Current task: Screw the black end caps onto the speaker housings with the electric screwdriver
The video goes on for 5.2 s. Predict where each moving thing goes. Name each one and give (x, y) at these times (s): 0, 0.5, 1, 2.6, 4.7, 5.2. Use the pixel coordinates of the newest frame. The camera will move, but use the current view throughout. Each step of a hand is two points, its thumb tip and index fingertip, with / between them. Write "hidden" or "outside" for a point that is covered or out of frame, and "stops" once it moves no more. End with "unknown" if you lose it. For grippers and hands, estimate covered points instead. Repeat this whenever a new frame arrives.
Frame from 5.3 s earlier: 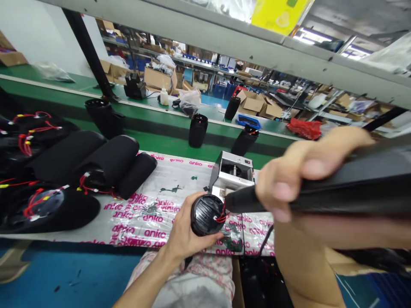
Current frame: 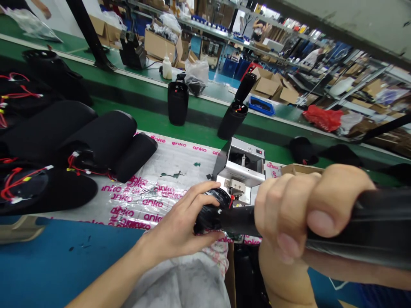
left hand: (221, 234)/(222, 205) (220, 217)/(226, 219) (223, 234)/(226, 201) (213, 235)/(202, 188) (208, 234)/(205, 220) (210, 239)/(203, 218)

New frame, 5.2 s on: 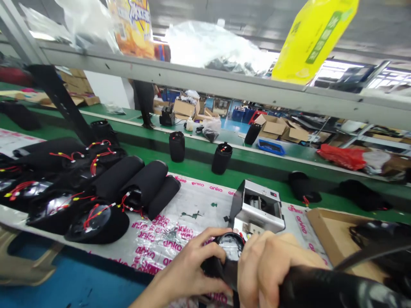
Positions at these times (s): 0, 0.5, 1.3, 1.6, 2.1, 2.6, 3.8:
left hand: (233, 295)/(224, 265) (217, 264)/(204, 234) (192, 145)/(187, 142) unknown
right hand: (287, 290)/outside (371, 185)/(337, 197) (285, 195)/(273, 208) (281, 192)/(271, 207) (283, 193)/(272, 207) (280, 193)/(271, 206) (273, 196)/(265, 200)

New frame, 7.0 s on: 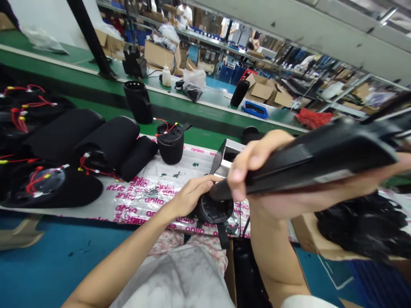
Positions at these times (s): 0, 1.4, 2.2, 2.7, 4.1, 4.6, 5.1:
left hand: (215, 181)/(225, 185) (220, 225)/(217, 201) (222, 177)/(224, 198) (216, 180)/(220, 199) (216, 215)/(198, 183) (217, 217)/(201, 183) (219, 220)/(201, 183)

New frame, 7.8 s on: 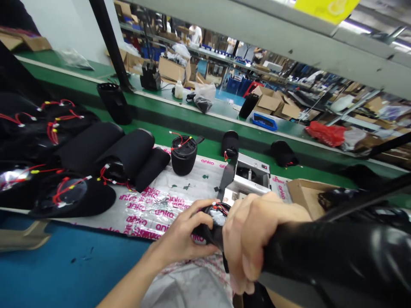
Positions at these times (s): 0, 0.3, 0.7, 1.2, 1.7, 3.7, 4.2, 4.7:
left hand: (217, 245)/(213, 230) (214, 245)/(212, 229) (209, 245)/(201, 225) (228, 118)/(211, 106) (202, 125)/(193, 116) (226, 212)/(238, 211) (224, 204)/(236, 208) (228, 205)/(235, 215)

